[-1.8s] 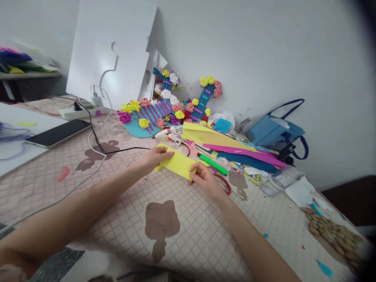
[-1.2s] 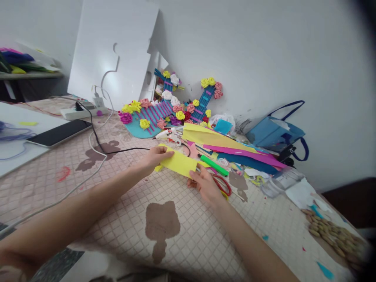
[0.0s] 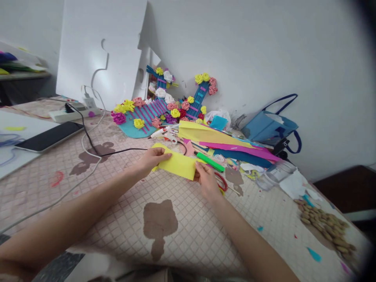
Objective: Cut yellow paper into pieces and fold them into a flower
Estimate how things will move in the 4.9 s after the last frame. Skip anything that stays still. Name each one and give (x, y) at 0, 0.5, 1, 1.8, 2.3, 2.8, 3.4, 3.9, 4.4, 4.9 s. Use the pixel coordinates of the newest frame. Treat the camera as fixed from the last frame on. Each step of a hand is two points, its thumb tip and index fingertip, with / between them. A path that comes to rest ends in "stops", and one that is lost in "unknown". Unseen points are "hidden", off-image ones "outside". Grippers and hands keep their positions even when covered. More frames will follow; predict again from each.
small yellow paper piece: (179, 165) (177, 166) (167, 183) (162, 186) (164, 185) (168, 180) (171, 184) (175, 182) (174, 174) (171, 165)
red and yellow scissors: (220, 181) (220, 181) (220, 181) (220, 181) (220, 181) (207, 179) (216, 178) (216, 178) (207, 178) (204, 178)
left hand: (172, 155)/(168, 158) (171, 150)/(168, 157) (177, 166)/(175, 171) (180, 172)/(177, 175) (180, 167)/(171, 173) (175, 176)/(174, 177) (178, 182)/(174, 180) (177, 180)/(179, 178) (175, 172)/(177, 169) (173, 163)/(172, 161)
right hand: (196, 161)/(190, 164) (188, 167)/(186, 169) (181, 181)/(179, 181) (178, 180)/(181, 186) (180, 179)/(183, 184) (206, 177)/(210, 176) (186, 175)/(188, 177) (189, 172)/(192, 177) (209, 184)/(215, 179) unknown

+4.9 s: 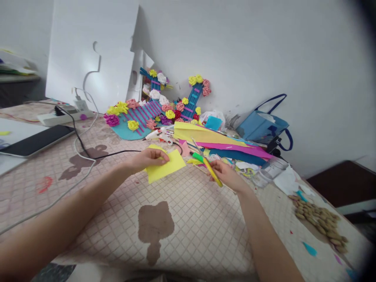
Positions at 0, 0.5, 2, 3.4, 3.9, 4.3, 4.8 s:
small yellow paper piece: (166, 166) (159, 159) (158, 157) (158, 158) (161, 162) (160, 161) (163, 166)
red and yellow scissors: (199, 178) (195, 178) (187, 188) stops
left hand: (167, 164)/(167, 162) (161, 157)/(161, 153) (159, 157)/(159, 154) (158, 159)/(159, 156) (161, 163)/(161, 162) (160, 162)/(160, 160) (162, 167)/(163, 166)

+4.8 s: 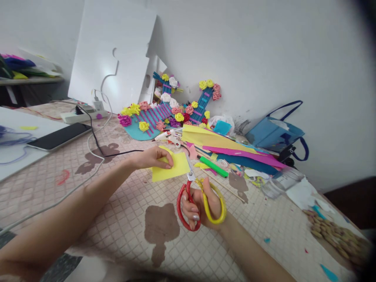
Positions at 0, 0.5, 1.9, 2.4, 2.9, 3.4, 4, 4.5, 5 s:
small yellow paper piece: (172, 168) (171, 168) (171, 162) (171, 169) (173, 167) (174, 167) (172, 171) (161, 160) (168, 161)
red and yellow scissors: (196, 191) (197, 191) (237, 179) stops
left hand: (171, 169)/(172, 168) (171, 169)/(171, 168) (172, 159)/(174, 156) (169, 157)/(170, 158) (172, 162)/(172, 167) (171, 164)/(172, 164) (168, 167)/(163, 166) (160, 151)/(156, 157) (174, 155)/(174, 148)
right hand: (204, 177)/(186, 198) (205, 176)/(191, 199) (221, 170)/(218, 170) (185, 193)/(183, 198) (182, 178)/(184, 187) (182, 189)/(183, 195) (184, 183)/(184, 189) (184, 185)/(183, 189) (187, 184)/(190, 170)

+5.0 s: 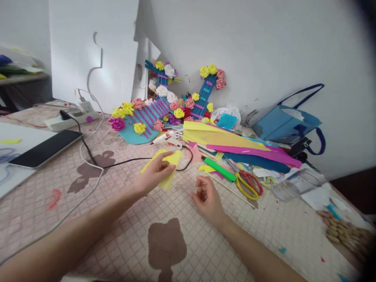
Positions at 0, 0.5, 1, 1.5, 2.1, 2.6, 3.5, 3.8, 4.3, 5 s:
small yellow paper piece: (170, 171) (185, 188) (187, 192) (186, 192) (187, 196) stops
left hand: (176, 165)/(175, 154) (185, 181)/(183, 168) (173, 194)/(185, 196) (177, 202)/(183, 200) (180, 206)/(182, 209) (178, 204)/(179, 207) (183, 206)/(182, 206) (182, 205)/(181, 206) (183, 204)/(180, 204) (180, 206)/(178, 208)
right hand: (192, 194)/(195, 179) (194, 201)/(189, 200) (192, 207)/(190, 210) (192, 208)/(191, 209) (192, 212)/(193, 214) (193, 210)/(193, 212) (193, 207)/(193, 209) (192, 206)/(192, 208) (191, 206)/(191, 208) (192, 210)/(193, 212)

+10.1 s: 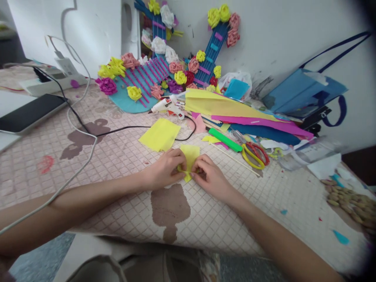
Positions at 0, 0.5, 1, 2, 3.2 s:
left hand: (184, 172)/(185, 172) (184, 171)/(184, 172) (184, 171)/(185, 172) (187, 180)/(186, 173) (187, 176)/(188, 177)
right hand: (194, 174)/(193, 174) (194, 174)/(194, 175) (194, 174)/(192, 175) (188, 176)/(191, 174) (202, 159)/(202, 158)

